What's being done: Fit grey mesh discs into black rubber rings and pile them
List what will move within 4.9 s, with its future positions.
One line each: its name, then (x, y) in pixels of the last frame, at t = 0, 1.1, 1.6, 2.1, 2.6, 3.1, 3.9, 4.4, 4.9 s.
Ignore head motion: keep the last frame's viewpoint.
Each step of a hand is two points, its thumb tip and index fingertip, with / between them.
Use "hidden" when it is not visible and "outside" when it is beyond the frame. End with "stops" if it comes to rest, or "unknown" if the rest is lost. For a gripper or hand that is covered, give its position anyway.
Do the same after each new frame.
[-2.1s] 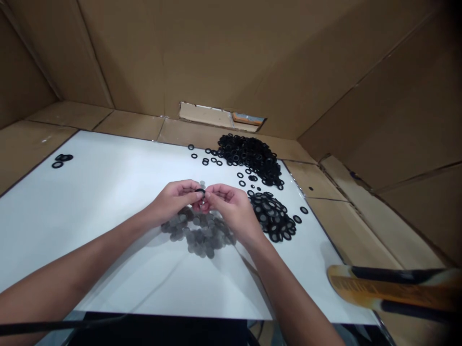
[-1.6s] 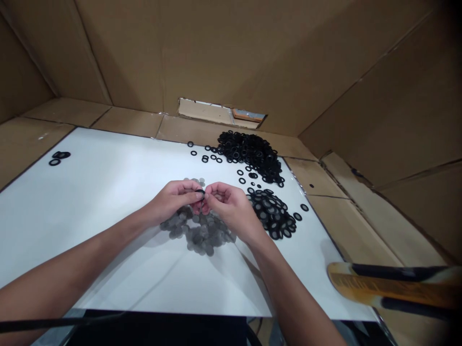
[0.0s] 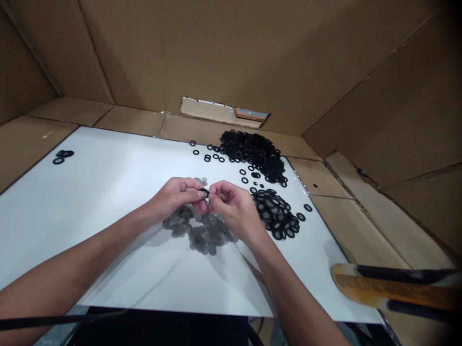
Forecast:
left hand: (207, 194)/(207, 199) (209, 192)/(207, 198) (209, 194)/(208, 200) (208, 187)/(207, 189) (208, 192)/(207, 199) (207, 185)/(207, 189) (209, 188)/(207, 194) stops
right hand: (207, 198)/(210, 198) (205, 192)/(208, 199) (208, 196)/(211, 199) (207, 188)/(211, 196) (207, 191)/(210, 199) (208, 187)/(210, 193) (209, 189)/(213, 196) (209, 186)/(211, 195) (208, 190)/(214, 196)

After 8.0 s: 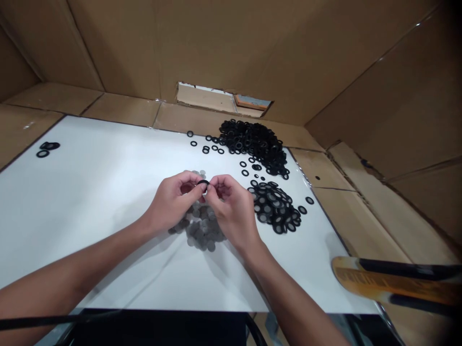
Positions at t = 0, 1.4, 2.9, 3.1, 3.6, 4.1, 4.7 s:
left hand: (207, 185)/(206, 187) (208, 180)/(205, 183) (209, 183)/(208, 191) (210, 183)/(207, 190) (191, 186)/(199, 190) (199, 194)/(202, 200) (206, 181)/(204, 181)

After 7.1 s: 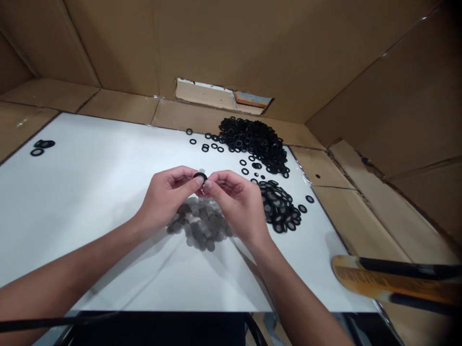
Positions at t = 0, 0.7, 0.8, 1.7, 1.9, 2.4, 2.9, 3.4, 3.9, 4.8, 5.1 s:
black rubber ring: (245, 171) (245, 171) (245, 171) (245, 171) (245, 171) (245, 171) (245, 171) (245, 171) (245, 171) (244, 171) (214, 165)
left hand: (206, 179)/(205, 184) (210, 180)/(204, 184) (208, 178)/(205, 185) (207, 179)/(208, 191) (207, 178)/(208, 188) (212, 182)/(206, 189) (210, 185)/(207, 193) (210, 185)/(206, 193) (211, 184)/(207, 190) (188, 170)/(190, 191) (195, 173)/(198, 170)
right hand: (205, 182)/(208, 187) (208, 179)/(211, 183) (208, 179)/(211, 184) (205, 182)/(210, 189) (204, 182)/(208, 189) (208, 180)/(208, 181) (209, 180)/(208, 189) (209, 181)/(209, 188) (211, 178)/(211, 185) (245, 170)/(244, 168) (219, 161)/(215, 166)

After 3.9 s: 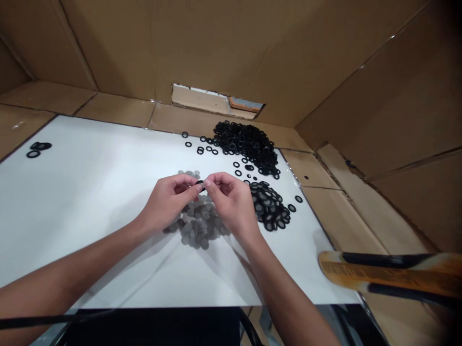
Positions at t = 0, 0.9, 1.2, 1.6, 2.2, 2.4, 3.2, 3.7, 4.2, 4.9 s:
black rubber ring: (238, 173) (237, 173) (208, 167) (176, 170) (181, 173) (185, 174) (197, 181) (196, 181) (195, 183) (192, 178)
grey mesh disc: hidden hidden hidden hidden (196, 197) (197, 187) (198, 182) (196, 181) (196, 184) (192, 179)
left hand: (205, 185)/(201, 190) (183, 171)/(185, 191) (190, 175)/(193, 172) (177, 166)/(177, 177) (181, 169)/(179, 178) (186, 171)/(182, 177) (197, 184)/(190, 185) (198, 183)/(193, 182) (199, 186)/(196, 185) (196, 177)/(193, 179)
right hand: (205, 179)/(205, 186) (239, 172)/(238, 170) (213, 163)/(209, 168) (195, 201)/(196, 193) (198, 196)/(195, 199) (196, 189)/(196, 190) (196, 183)/(199, 178) (199, 179)/(199, 178) (202, 181)/(198, 185) (198, 180)/(196, 181)

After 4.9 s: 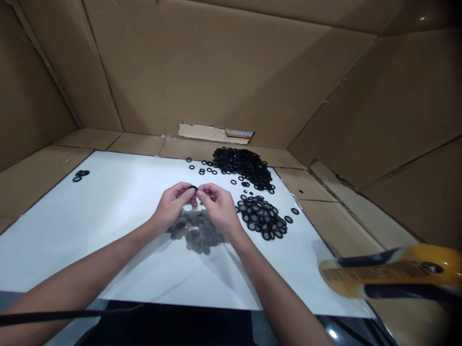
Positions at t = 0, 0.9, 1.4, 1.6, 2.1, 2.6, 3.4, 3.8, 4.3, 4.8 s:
black rubber ring: (193, 190) (194, 191) (194, 190) (194, 193) (190, 190) (195, 201) (194, 195) stops
grey mesh disc: (193, 191) (194, 193) (194, 191) (194, 194) (190, 192) (195, 202) (194, 196) stops
left hand: (196, 189)/(195, 192) (196, 191)/(196, 193) (196, 191)/(196, 195) (196, 193)/(195, 197) (194, 190)/(191, 192) (199, 204)/(197, 206) (197, 195)/(196, 199) (196, 190)/(194, 192) (199, 197)/(197, 200) (198, 194)/(196, 199)
right hand: (198, 192)/(197, 193) (199, 196)/(199, 199) (197, 193)/(197, 196) (199, 198)/(198, 200) (194, 194)/(194, 198) (197, 203)/(199, 209) (197, 196)/(198, 198) (197, 193)/(196, 196) (199, 199)/(199, 202) (200, 198)/(200, 200)

